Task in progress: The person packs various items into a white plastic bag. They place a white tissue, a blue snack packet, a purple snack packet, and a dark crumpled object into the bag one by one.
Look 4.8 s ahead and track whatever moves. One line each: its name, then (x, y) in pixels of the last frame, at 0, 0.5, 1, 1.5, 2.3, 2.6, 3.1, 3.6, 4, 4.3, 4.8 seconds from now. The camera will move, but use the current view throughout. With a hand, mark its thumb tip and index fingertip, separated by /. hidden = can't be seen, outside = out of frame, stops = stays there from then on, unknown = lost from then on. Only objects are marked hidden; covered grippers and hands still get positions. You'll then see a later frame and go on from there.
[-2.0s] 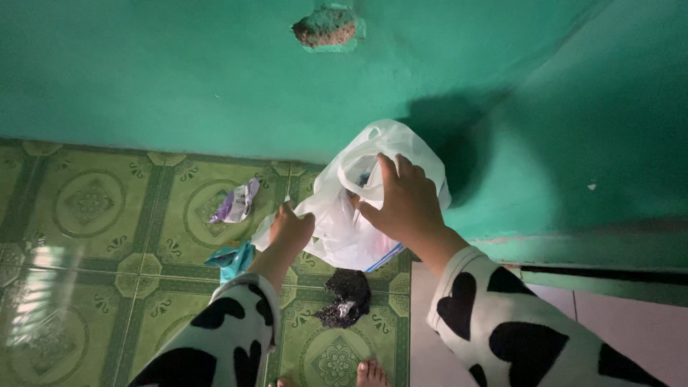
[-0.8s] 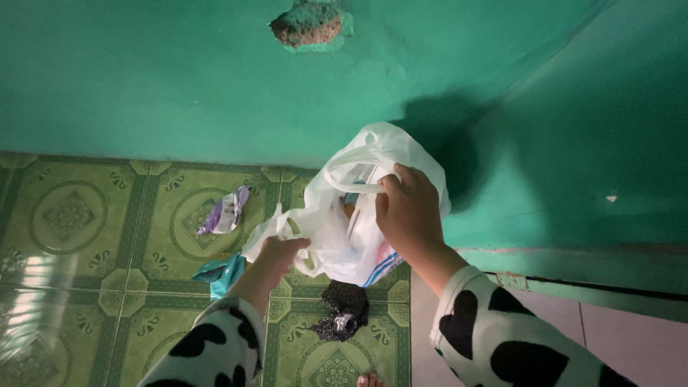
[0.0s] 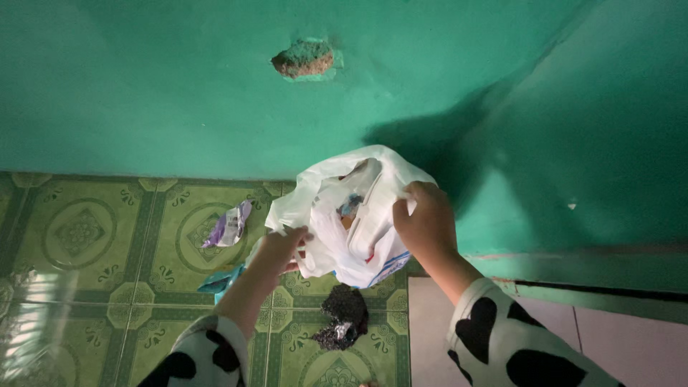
white plastic bag with blue print: (353, 215) (360, 216) (366, 213) (372, 212) (384, 211) (387, 210) (390, 211) (380, 210) (373, 204) (372, 200) (379, 195)
left hand: (306, 232)/(309, 242) (306, 231)/(307, 238) (311, 231)/(311, 234) (316, 221)/(313, 221) (323, 215)/(321, 219) (321, 214)/(319, 217) (322, 208)/(323, 212) (282, 186)/(294, 187) (253, 169)/(277, 175) (211, 158)/(273, 161) (190, 156)/(279, 146)
right hand: (401, 200)/(405, 192) (421, 183)/(417, 191) (449, 176)/(432, 176) (464, 170)/(442, 170) (484, 166)/(460, 167) (488, 166)/(460, 164) (491, 163)/(462, 158) (473, 154)/(446, 146) (470, 140)/(450, 134) (485, 125)/(457, 121) (547, 113)/(471, 105)

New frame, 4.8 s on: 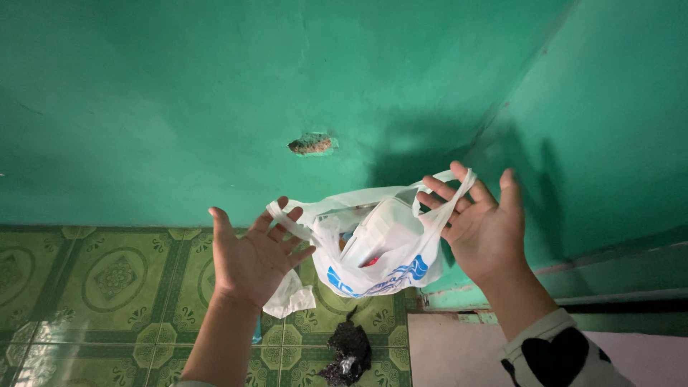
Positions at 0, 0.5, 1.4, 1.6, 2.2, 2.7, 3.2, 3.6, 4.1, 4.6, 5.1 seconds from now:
white plastic bag with blue print: (376, 244) (372, 248) (369, 240) (367, 242) (357, 241) (342, 244) (303, 260) (278, 276) (235, 293) (182, 323) (124, 356)
left hand: (210, 209)/(287, 201) (202, 206)/(280, 198) (192, 200)/(274, 190) (190, 198)/(272, 191) (170, 201)/(259, 190) (137, 210)/(236, 191) (75, 246)/(187, 214) (31, 273)/(156, 233) outside/(107, 254) outside/(47, 292) outside
right hand: (512, 172)/(451, 166) (512, 172)/(449, 166) (522, 160)/(454, 156) (523, 159)/(454, 155) (520, 147)/(447, 145) (510, 133)/(430, 139) (459, 133)/(384, 143) (424, 143)/(356, 153) (366, 147)/(309, 159) (303, 165)/(255, 179) (235, 181)/(198, 199)

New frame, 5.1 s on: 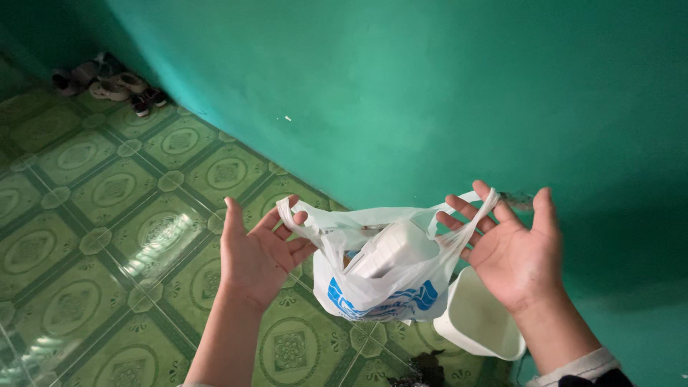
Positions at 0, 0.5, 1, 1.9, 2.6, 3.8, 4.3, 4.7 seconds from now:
white plastic bag with blue print: (381, 267) (354, 270) (339, 285) (279, 296) (246, 305) (247, 336) (259, 355) (265, 359)
left hand: (227, 198)/(299, 197) (196, 202)/(273, 202) (182, 218)/(260, 218) (117, 255)/(202, 246) (104, 283)/(181, 267) (131, 337)/(191, 308) (145, 349)/(202, 318) (143, 356)/(202, 328)
right hand: (550, 189)/(472, 185) (523, 188)/(448, 185) (497, 205)/(428, 202) (412, 211)/(359, 215) (345, 223)/(306, 229) (312, 251)/(279, 257) (320, 265)/(285, 273) (335, 270)/(300, 277)

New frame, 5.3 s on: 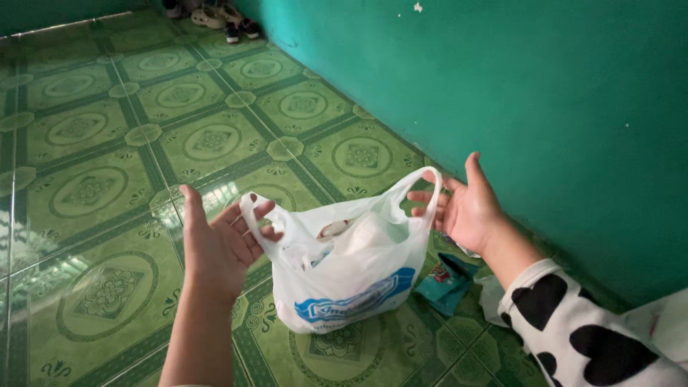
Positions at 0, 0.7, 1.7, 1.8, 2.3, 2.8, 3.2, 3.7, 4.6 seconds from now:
white plastic bag with blue print: (346, 264) (349, 260) (347, 265) (346, 266) (343, 265) (344, 264) (350, 265) (360, 265) (362, 264)
crumpled white tissue: (491, 300) (491, 300) (491, 300) (491, 300) (491, 300) (491, 300) (491, 300) (504, 301) (508, 298)
left hand: (180, 192)/(256, 198) (176, 189)/(265, 201) (205, 185)/(272, 193) (206, 187)/(269, 192) (227, 175)/(282, 181) (225, 177)/(276, 185) (228, 173)/(282, 181) (298, 181)/(307, 181) (291, 182)/(306, 185)
right hand: (478, 153)/(421, 174) (491, 158)/(430, 184) (558, 197)/(509, 214) (562, 203)/(515, 219) (556, 222)/(518, 237) (526, 246)/(534, 250) (495, 272)/(503, 270) (495, 294)/(516, 275) (491, 313)/(516, 286)

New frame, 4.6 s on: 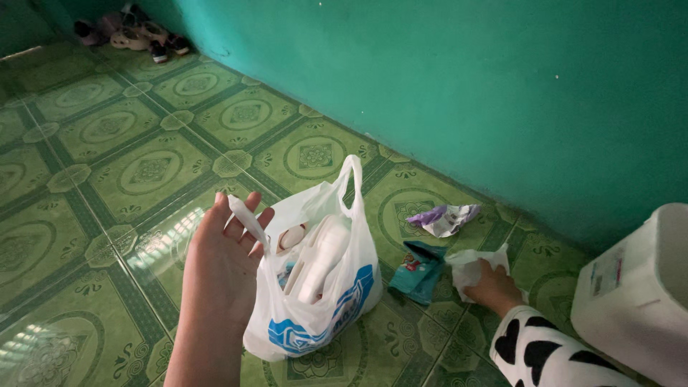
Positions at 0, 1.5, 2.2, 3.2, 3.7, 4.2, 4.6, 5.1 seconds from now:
white plastic bag with blue print: (314, 274) (308, 277) (305, 275) (302, 278) stops
crumpled white tissue: (478, 271) (474, 283) (480, 281) (482, 270) (494, 272) (494, 271) (489, 255) (485, 253)
left hand: (215, 201)/(239, 201) (194, 200)/(229, 199) (185, 198)/(233, 197) (175, 197)/(235, 196) (176, 198)/(235, 197) (177, 198)/(235, 197) (160, 203)/(236, 198) (150, 206)/(232, 198)
right hand: (464, 290)/(482, 258) (458, 301)/(470, 302) (465, 289)/(480, 304) (465, 267)/(484, 286) (470, 261)/(485, 277) (476, 262)/(487, 279) (483, 244)/(485, 255) (513, 213)/(487, 229)

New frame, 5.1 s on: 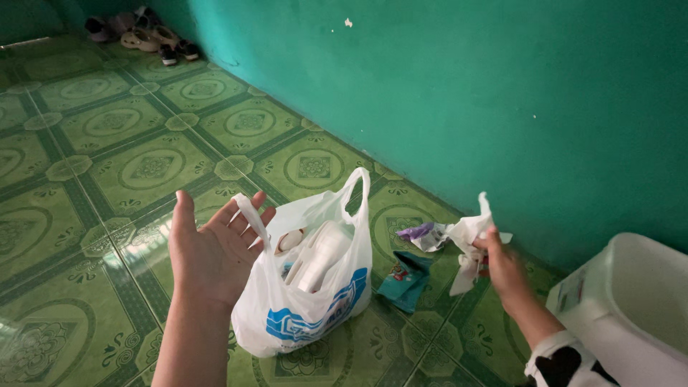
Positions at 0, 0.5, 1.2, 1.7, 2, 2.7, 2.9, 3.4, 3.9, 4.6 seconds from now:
crumpled white tissue: (472, 239) (481, 226) (492, 214) (494, 201) (491, 194) (476, 175) (470, 170) (450, 159) (425, 158) (377, 169)
left hand: (179, 196)/(247, 197) (170, 201)/(245, 199) (161, 206)/(245, 200) stops
right hand: (495, 230)/(472, 245) (523, 221)/(478, 230) (556, 215)/(489, 216) (570, 203)/(494, 198) (571, 195)/(493, 190) (566, 175)/(484, 165) (563, 168)/(479, 157) (540, 156)/(458, 145) (509, 149)/(433, 144) (458, 146)/(383, 154)

